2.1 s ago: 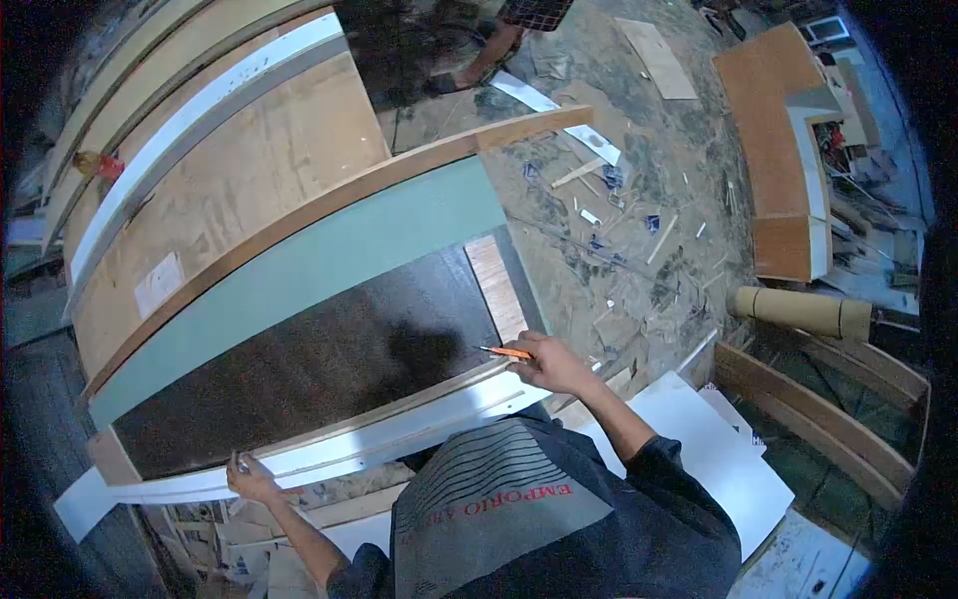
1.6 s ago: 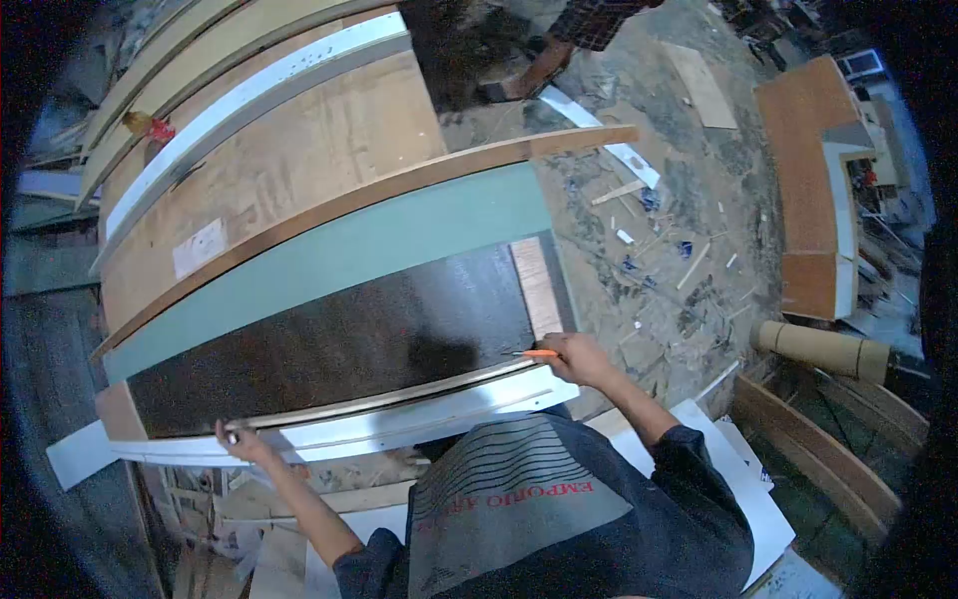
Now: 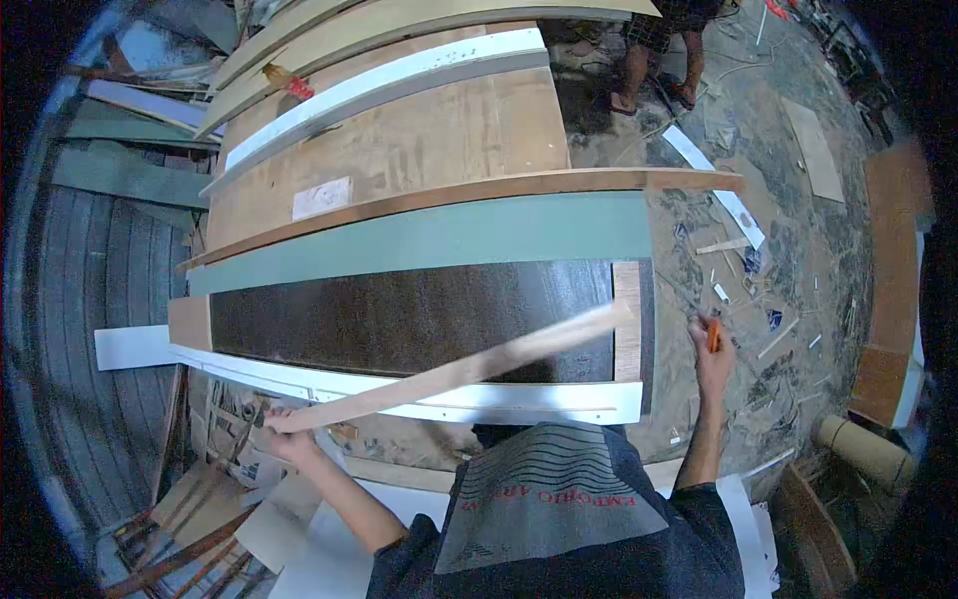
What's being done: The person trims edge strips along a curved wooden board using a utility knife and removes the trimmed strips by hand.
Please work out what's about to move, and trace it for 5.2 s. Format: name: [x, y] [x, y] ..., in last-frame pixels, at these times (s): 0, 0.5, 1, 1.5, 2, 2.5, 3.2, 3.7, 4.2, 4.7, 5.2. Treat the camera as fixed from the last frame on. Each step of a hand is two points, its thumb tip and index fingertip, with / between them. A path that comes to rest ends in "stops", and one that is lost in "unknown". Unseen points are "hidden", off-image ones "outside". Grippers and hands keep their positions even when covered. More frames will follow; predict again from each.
orange utility knife: [714, 334] [602, 355] [607, 368] [609, 370] [611, 368] [603, 360] [549, 376] [542, 379] [527, 374] [507, 376] [495, 356]
long pale plywood strip: [449, 376] [452, 385] [461, 374] [471, 376] [465, 374] [447, 374] [471, 372] [467, 372] [466, 369] [450, 369] [433, 371]
left hand: [261, 420]/[266, 415] [275, 388]/[285, 383] [329, 358]/[325, 361] [337, 361]/[331, 360] [449, 387]/[447, 378] [446, 380]/[446, 376] [461, 383]/[455, 371] stops
right hand: [694, 329]/[704, 316] [594, 372]/[596, 352] [603, 377]/[606, 367] [608, 381]/[607, 372] [606, 379]/[610, 367] [598, 376]/[604, 365] [557, 379]/[549, 372] [556, 382]/[542, 371] [536, 377]/[526, 370] [513, 377]/[506, 372] [501, 368]/[495, 352]

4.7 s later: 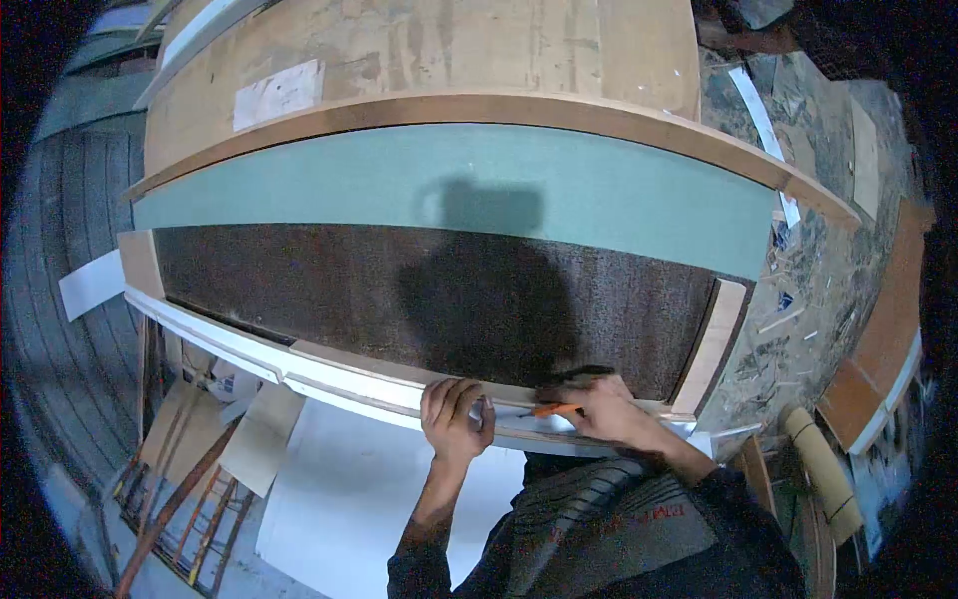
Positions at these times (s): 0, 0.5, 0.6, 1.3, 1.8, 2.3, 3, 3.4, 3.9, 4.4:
orange utility knife: [555, 410] [544, 385] [508, 375] [372, 360] [438, 371] [596, 397] [611, 390] [452, 378] [423, 372] [607, 405]
long pale plywood strip: [476, 388] [452, 391] [453, 391] [444, 394] [459, 393] [481, 397] [480, 397] [455, 391] [455, 393] [479, 399]
right hand: [563, 416]/[554, 403] [552, 405]/[544, 375] [535, 396]/[523, 360] [388, 363]/[362, 355] [459, 379]/[458, 371] [638, 424]/[642, 417] [651, 410]/[622, 387] [488, 388]/[451, 366] [452, 383]/[419, 365] [646, 420]/[649, 410]

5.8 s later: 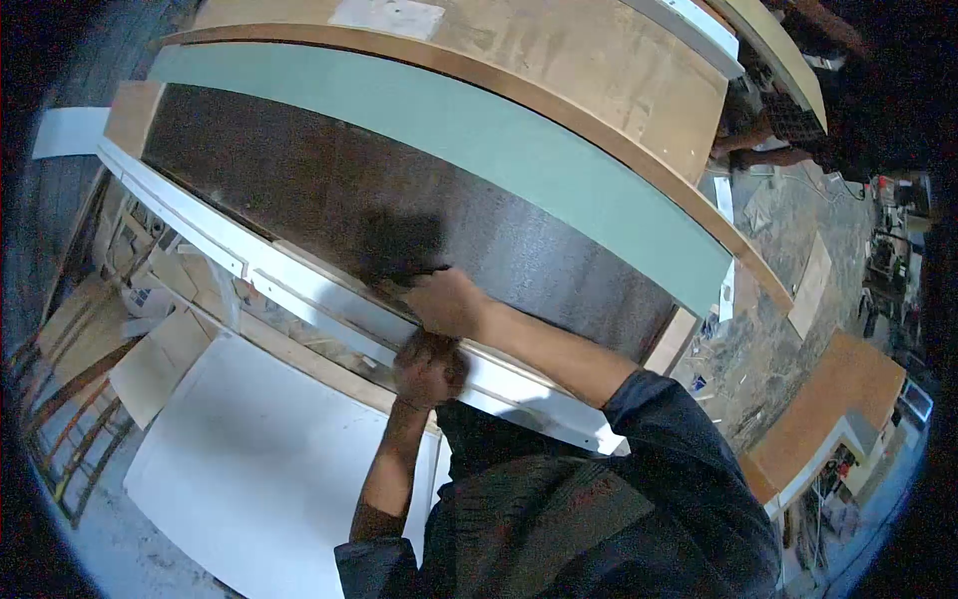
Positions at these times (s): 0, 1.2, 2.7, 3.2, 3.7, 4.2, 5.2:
orange utility knife: [398, 292] [602, 393] [581, 382] [623, 402] [658, 392] [609, 388] [650, 337]
long pale plywood strip: [431, 328] [463, 342] [466, 344] [473, 347] [478, 350] [494, 355] [470, 346]
right hand: [415, 298]/[383, 279] [634, 406]/[626, 395] [614, 399]/[615, 393] [644, 420]/[651, 416] [675, 420]/[668, 389] [626, 401]/[623, 388] [653, 362]/[652, 345]

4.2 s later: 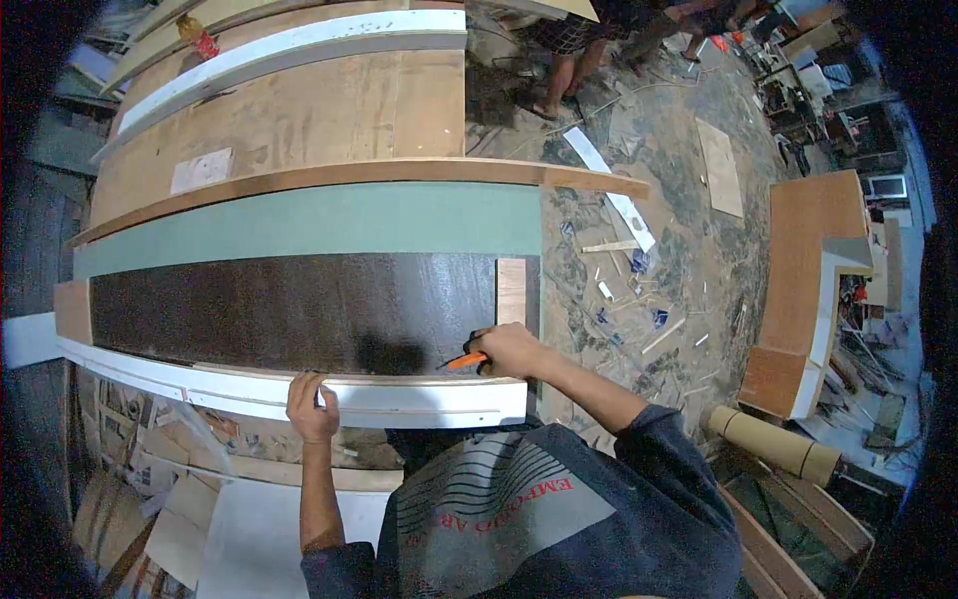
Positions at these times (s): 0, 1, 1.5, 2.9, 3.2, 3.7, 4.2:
orange utility knife: [465, 361] [465, 299] [263, 355] [491, 368] [490, 362] [290, 355] [315, 366]
long pale plywood strip: [347, 377] [331, 379] [289, 372] [340, 379] [335, 379] [305, 376] [308, 377]
right hand: [490, 365]/[481, 355] [478, 317]/[475, 304] [285, 362]/[269, 351] [521, 361]/[502, 361] [519, 356]/[500, 353] [316, 363]/[289, 355] [341, 370]/[335, 367]

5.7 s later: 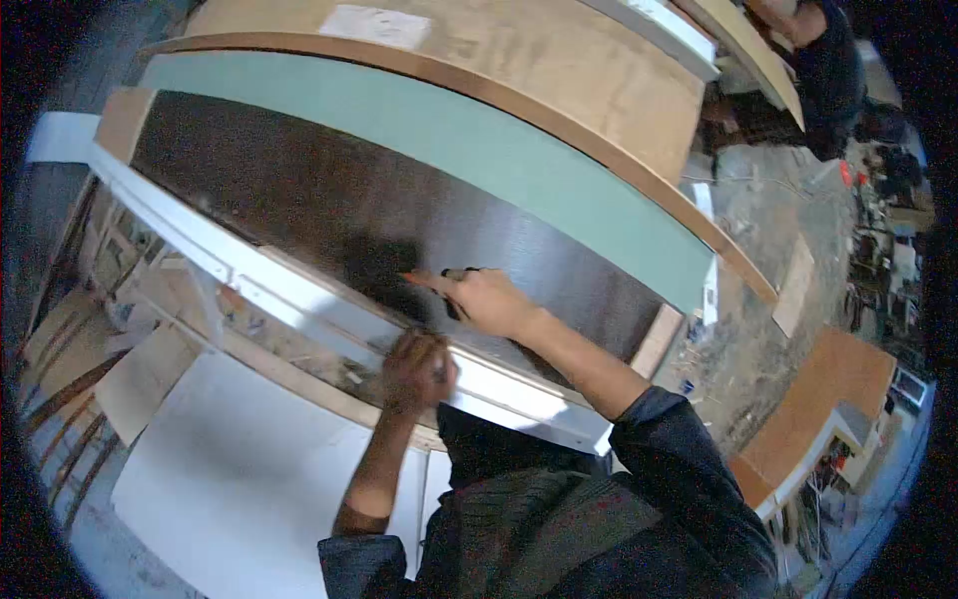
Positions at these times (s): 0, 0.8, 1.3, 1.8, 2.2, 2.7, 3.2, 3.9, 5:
orange utility knife: [421, 280] [511, 352] [619, 402] [476, 316] [384, 298] [560, 378] [583, 389] [499, 348] [482, 325]
long pale plywood strip: [427, 331] [444, 342] [468, 354] [442, 341] [402, 324] [445, 345] [458, 350] [459, 346] [439, 338]
right hand: [453, 308]/[415, 271] [548, 370]/[540, 359] [642, 412]/[628, 402] [511, 339]/[474, 312] [409, 315]/[409, 309] [592, 393]/[558, 373] [622, 411]/[614, 400] [538, 361]/[527, 352] [522, 349]/[482, 318]

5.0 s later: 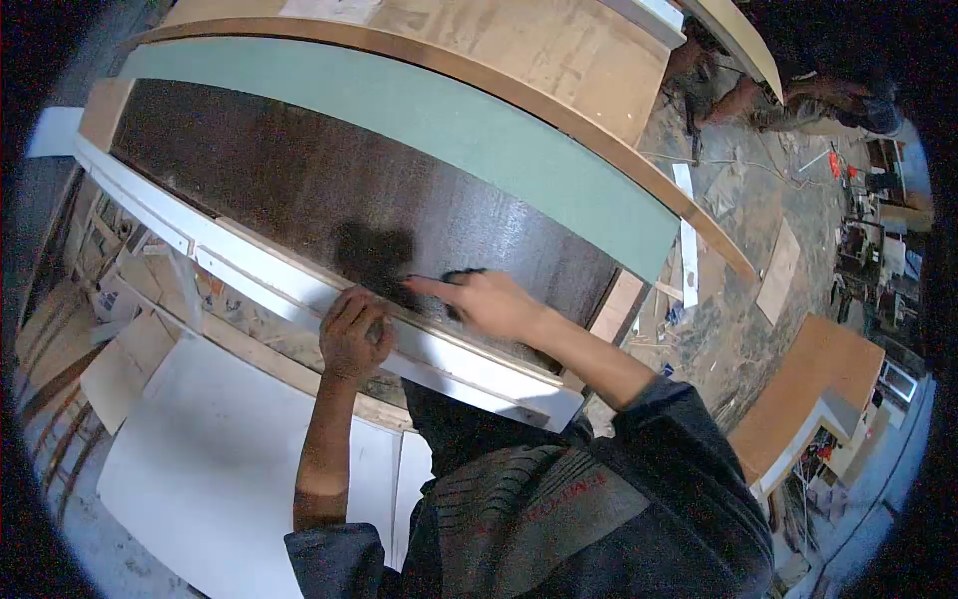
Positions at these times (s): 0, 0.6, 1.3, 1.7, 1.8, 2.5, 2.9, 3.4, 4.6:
orange utility knife: [418, 286] [533, 358] [475, 304] [378, 285] [399, 295] [536, 349] [534, 363] [549, 350] [551, 349]
long pale plywood strip: [377, 301] [396, 313] [394, 309] [385, 304] [384, 307] [398, 313] [403, 313] [411, 317] [419, 307]
left hand: [383, 319]/[378, 308] [382, 319]/[381, 303] [383, 316]/[383, 303] [384, 320]/[377, 306] [382, 318]/[377, 305] [380, 317]/[383, 302] [380, 317]/[381, 304] [382, 319]/[384, 307] [400, 303]/[400, 291]
right hand: [460, 312]/[417, 279] [562, 374]/[564, 369] [515, 329]/[472, 296] [408, 303]/[368, 280] [430, 317]/[423, 311] [576, 373]/[537, 345] [573, 387]/[570, 381] [585, 373]/[586, 368] [556, 374]/[559, 352]

